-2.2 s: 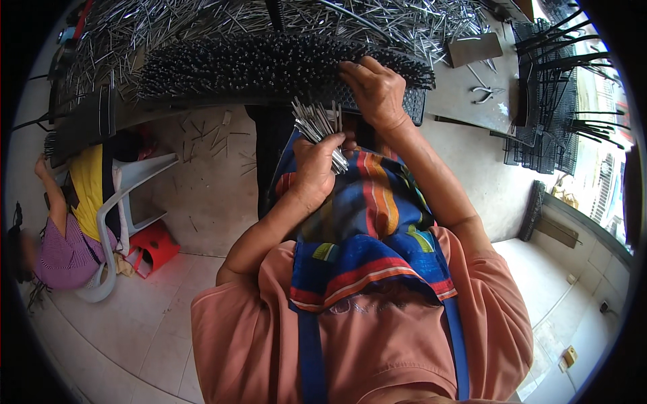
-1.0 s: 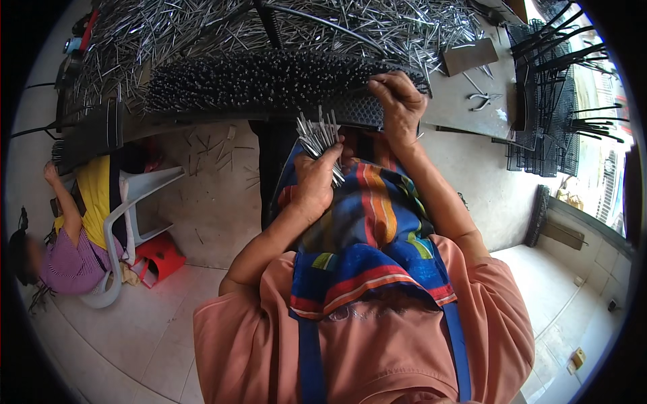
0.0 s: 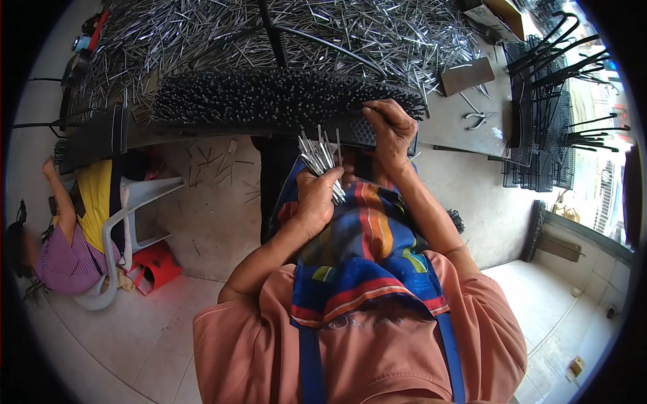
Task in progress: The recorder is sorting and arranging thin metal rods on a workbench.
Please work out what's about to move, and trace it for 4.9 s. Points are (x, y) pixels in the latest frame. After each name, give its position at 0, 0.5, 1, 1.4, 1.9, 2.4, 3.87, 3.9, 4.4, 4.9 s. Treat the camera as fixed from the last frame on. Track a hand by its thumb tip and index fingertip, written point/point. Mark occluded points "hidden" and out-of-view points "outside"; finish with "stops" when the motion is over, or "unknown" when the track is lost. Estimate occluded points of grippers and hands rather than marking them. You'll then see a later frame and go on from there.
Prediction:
bundle of thin metal rods: (322, 160) (322, 160) (323, 161) (325, 162) (351, 176) (360, 168) (360, 152) (360, 151) (360, 158) (366, 156)
left hand: (343, 169)/(342, 162) (342, 169)/(341, 161) (344, 170)/(344, 162) (346, 173)/(346, 162) (369, 188)/(373, 174) (376, 174)/(378, 161) (376, 159)/(375, 150) (377, 159)/(376, 149) (377, 161)/(377, 154) (381, 162)/(382, 156)
right hand: (366, 113)/(368, 108) (368, 117)/(370, 113) (358, 116)/(360, 111) (356, 112)/(357, 105) (368, 136)/(350, 138) (377, 153)/(380, 159) (395, 117)/(399, 114) (395, 120)/(399, 117) (418, 113)/(420, 112) (409, 118)/(412, 113)

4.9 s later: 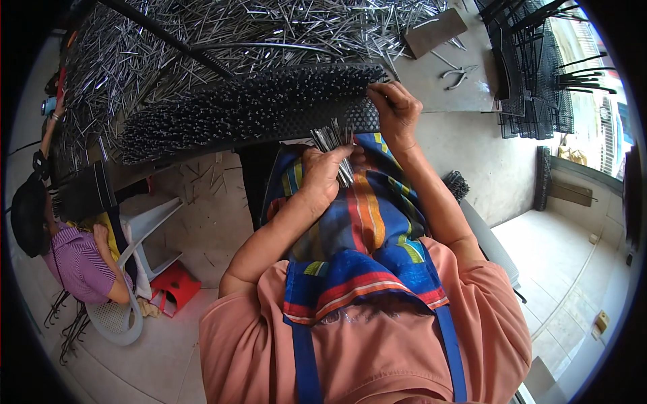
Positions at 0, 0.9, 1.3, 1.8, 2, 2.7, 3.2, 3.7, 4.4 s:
left hand: (352, 147)/(353, 141) (350, 151)/(352, 144) (350, 153)/(351, 144) (354, 143)/(354, 137) (357, 141)/(357, 134) (357, 145)/(356, 138) (357, 143)/(357, 136) (363, 145)/(364, 136) (353, 161)/(354, 151)
right hand: (372, 94)/(373, 87) (392, 96)/(393, 94) (384, 92)/(389, 89) (379, 92)/(380, 85) (380, 103)/(384, 90) (376, 103)/(375, 99) (383, 97)/(384, 93) (372, 130)/(373, 130) (387, 103)/(390, 97)

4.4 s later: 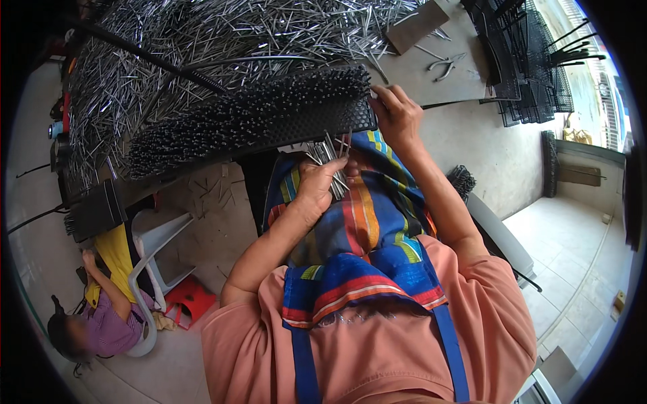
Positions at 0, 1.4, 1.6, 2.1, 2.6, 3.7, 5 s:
bundle of thin metal rods: (328, 156) (314, 152) (310, 149) (318, 152) (323, 155) (325, 144) (330, 151)
left hand: (346, 162)/(347, 152) (331, 157)/(330, 149) (329, 154)/(327, 145) (335, 155)/(334, 146) (339, 160)/(340, 148) (344, 150)/(343, 136) (344, 157)/(345, 145)
right hand: (373, 102)/(375, 95) (333, 101)/(333, 95) (334, 103)/(336, 97) (353, 98)/(358, 98) (347, 99)/(349, 94) (351, 122)/(352, 111) (360, 100)/(361, 95)

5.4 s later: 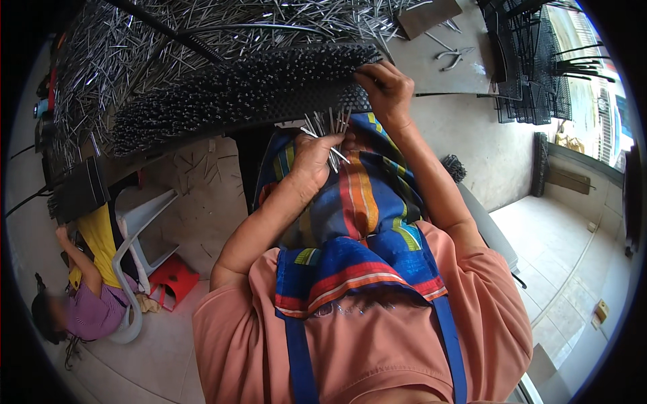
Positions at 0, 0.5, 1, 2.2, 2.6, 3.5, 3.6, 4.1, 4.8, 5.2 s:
bundle of thin metal rods: (328, 129) (327, 127) (330, 118) (324, 125) (332, 136) (324, 130) (325, 129) (296, 136) (302, 135) (304, 129)
left hand: (344, 136)/(345, 123) (342, 132)/(343, 121) (345, 123)/(344, 111) (341, 129)/(343, 123) (347, 147)/(350, 141) (340, 136)/(342, 126) (342, 136)/(344, 124) (313, 135)/(318, 131) (316, 136)/(319, 127) (318, 132)/(319, 124)
right hand: (361, 74)/(366, 70) (365, 76)/(369, 71) (365, 83)/(368, 79) (381, 94)/(381, 97) (383, 77)/(386, 73) (381, 82)/(384, 77) (374, 92)/(378, 86) (336, 97)/(337, 96) (319, 85)/(319, 79) (313, 77)/(314, 70)

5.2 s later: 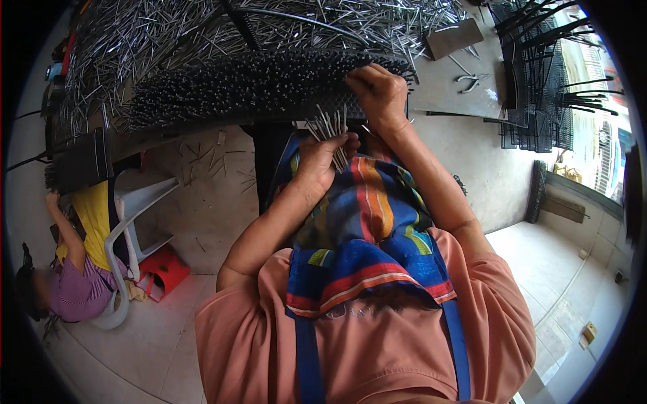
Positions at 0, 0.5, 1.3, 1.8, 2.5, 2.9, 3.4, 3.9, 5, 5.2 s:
bundle of thin metal rods: (331, 130) (330, 132) (324, 133) (335, 134) (340, 134) (350, 138) (343, 130) (350, 130) (349, 132) (352, 136)
left hand: (345, 134)/(345, 127) (344, 136)/(344, 129) (341, 129)/(345, 127) (348, 138)/(351, 134) (350, 139)/(351, 130) (364, 144)/(367, 134) (358, 134)/(362, 126) (362, 135)/(367, 128) (361, 135)/(364, 129) (364, 140)/(367, 132)
right hand: (350, 80)/(352, 74) (344, 87)/(345, 82) (378, 86)/(379, 88) (381, 86)/(382, 84) (361, 84)/(366, 82) (365, 123)/(366, 125) (385, 99)/(384, 101) (381, 90)/(383, 84) (397, 100)/(399, 102) (396, 87)/(401, 84)

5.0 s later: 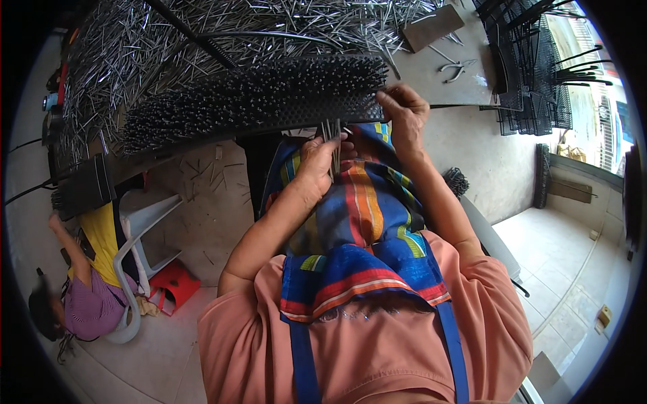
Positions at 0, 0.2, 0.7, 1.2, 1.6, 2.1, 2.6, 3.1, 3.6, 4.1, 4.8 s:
bundle of thin metal rods: (332, 136) (334, 139) (335, 134) (345, 130) (339, 133) (336, 131) (348, 138) (342, 131) (338, 131) (337, 131) (359, 129)
left hand: (343, 138)/(346, 132) (346, 142)/(349, 134) (346, 140)/(347, 130) (360, 135)/(362, 127) (348, 134)/(353, 130) (345, 133)/(348, 125) (354, 149)/(360, 143) (350, 139)/(353, 132) (345, 138)/(347, 132) (345, 137)/(348, 131) (366, 135)/(369, 129)
right hand: (373, 99)/(376, 100) (371, 85)/(375, 82) (365, 92)/(369, 87) (360, 120)/(363, 122) (385, 87)/(388, 84) (379, 88)/(381, 84) (378, 92)/(380, 88) (374, 95)/(378, 90) (381, 95)/(384, 86) (366, 78)/(371, 76) (372, 120)/(374, 124)

